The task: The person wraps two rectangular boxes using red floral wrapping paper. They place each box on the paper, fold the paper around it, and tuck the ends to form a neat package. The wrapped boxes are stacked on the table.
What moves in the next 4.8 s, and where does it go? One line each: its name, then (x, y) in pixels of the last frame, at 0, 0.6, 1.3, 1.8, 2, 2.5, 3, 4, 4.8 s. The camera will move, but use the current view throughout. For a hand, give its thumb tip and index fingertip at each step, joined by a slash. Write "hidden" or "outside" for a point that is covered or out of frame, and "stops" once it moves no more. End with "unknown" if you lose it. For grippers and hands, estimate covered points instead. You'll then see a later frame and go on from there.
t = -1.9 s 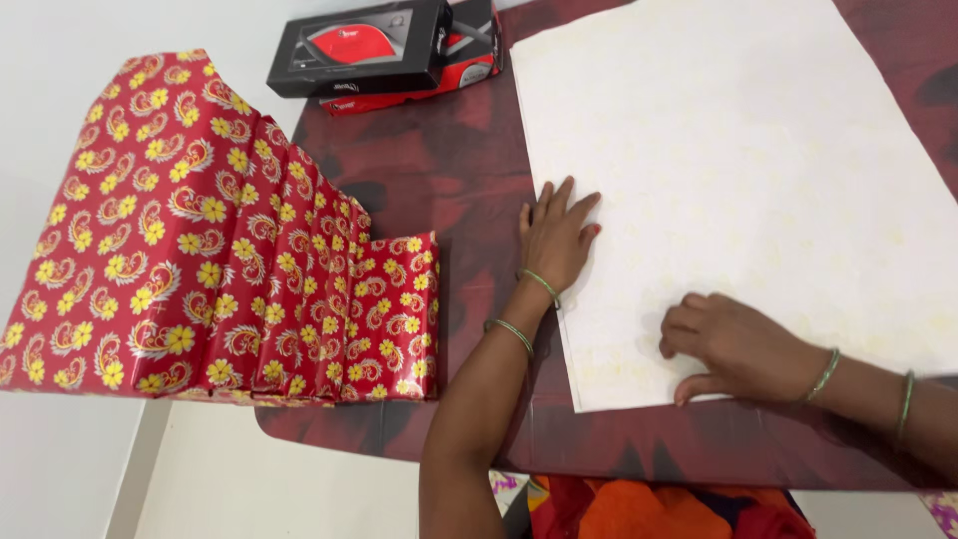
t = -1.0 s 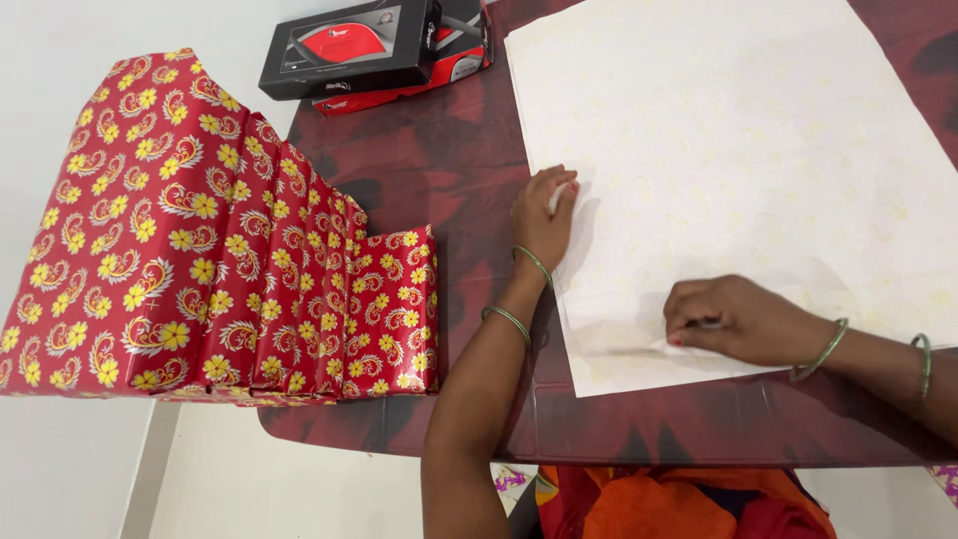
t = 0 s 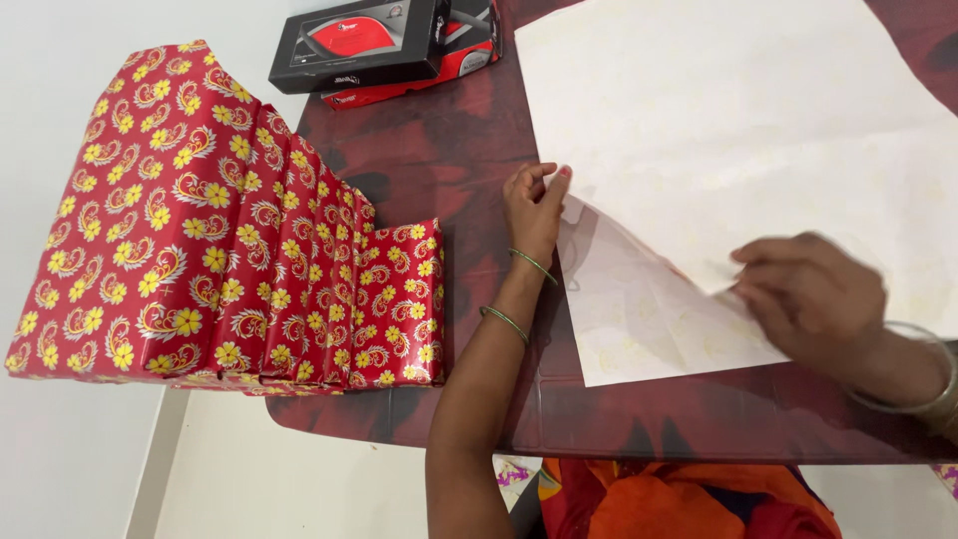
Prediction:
sheet of red floral wrapping paper with white back: (737, 157) (713, 169) (715, 154) stops
flat black box with red leaf design: (356, 42) (356, 42) (346, 35) (414, 14) (577, 14) (776, 226) (819, 217) (679, 247) (707, 212)
left hand: (563, 176)/(560, 176) (490, 106)/(467, 99) (442, 59)/(431, 62) (476, 63)/(460, 54) (533, 94)/(510, 82) (549, 181)/(551, 188) (551, 201)/(547, 192) (515, 228)/(513, 195) (518, 232)/(519, 206)
right hand: (728, 282)/(746, 275) (661, 365)/(628, 300) (684, 353)/(674, 316) (657, 334)/(635, 279) (659, 335)/(634, 282) (829, 253)/(888, 160) (825, 287)/(870, 174) (809, 294)/(873, 196) (802, 292)/(850, 188)

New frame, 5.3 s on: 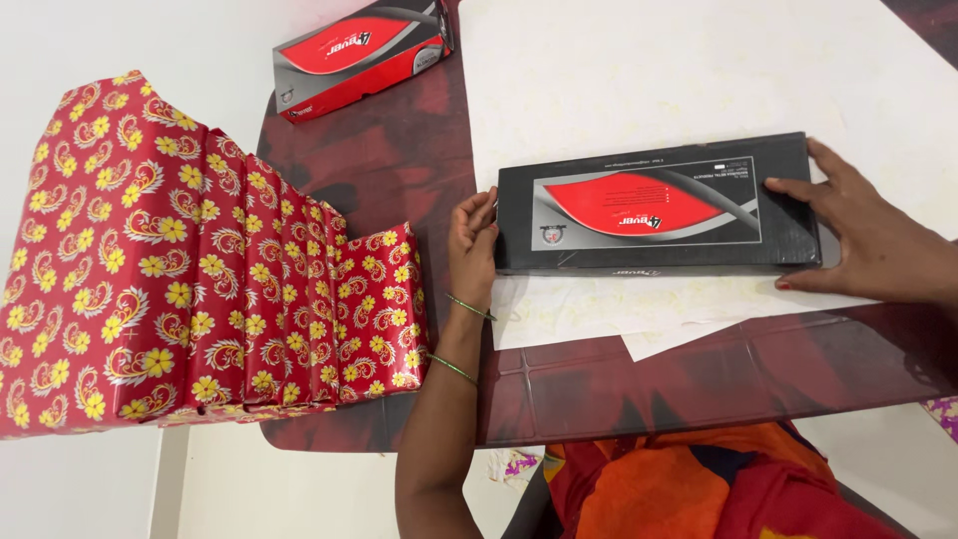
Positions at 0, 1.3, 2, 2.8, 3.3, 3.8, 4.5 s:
sheet of red floral wrapping paper with white back: (696, 112) (698, 169) (708, 181) (678, 113) (675, 128) (682, 120) (684, 128)
flat black box with red leaf design: (654, 205) (724, 136) (754, 110) (675, 168) (651, 199) (669, 194) (697, 144)
left hand: (490, 227)/(488, 196) (510, 213)/(498, 205) (527, 188)/(517, 183) (687, 326)/(632, 260) (599, 296)/(615, 264) (612, 257)/(614, 254) (656, 162)/(640, 154)
right hand: (781, 289)/(775, 182) (805, 237)/(877, 144) (853, 231)/(914, 151) (808, 256)/(850, 145) (784, 295)/(791, 193) (749, 315)/(745, 237) (830, 197)/(825, 134)

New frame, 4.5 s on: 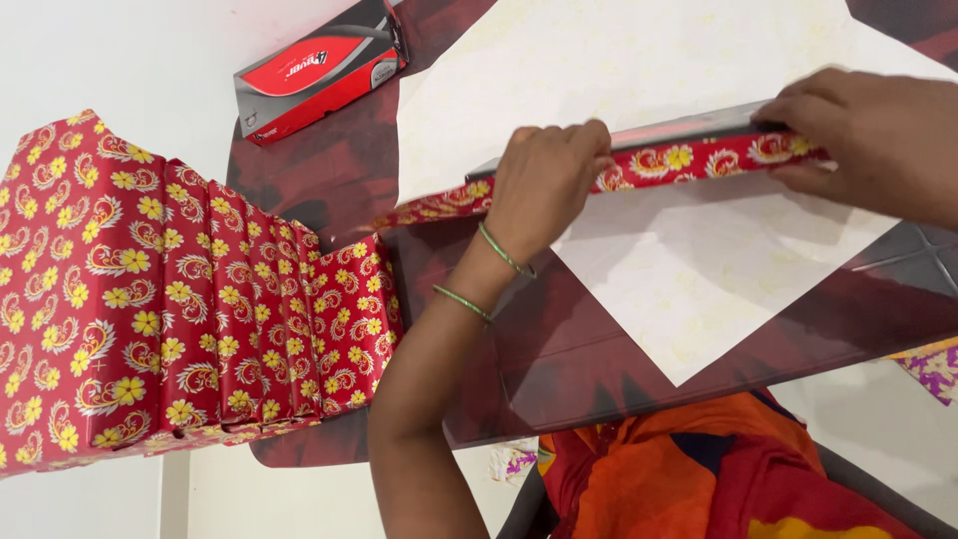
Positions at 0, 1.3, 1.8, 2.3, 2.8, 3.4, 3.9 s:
sheet of red floral wrapping paper with white back: (644, 120) (656, 127) (652, 131) (644, 130) (635, 123) (642, 139) (634, 148)
left hand: (612, 155)/(597, 148) (569, 106)/(575, 97) (562, 104)/(543, 111) (556, 100)/(532, 86) (553, 106)/(536, 91) (572, 95)/(546, 99) (567, 110)/(549, 109)
right hand: (783, 175)/(773, 115) (723, 41)/(717, 51) (724, 47)/(721, 49) (716, 46)/(709, 17) (709, 55)/(704, 34) (725, 83)/(724, 45) (714, 84)/(710, 47)

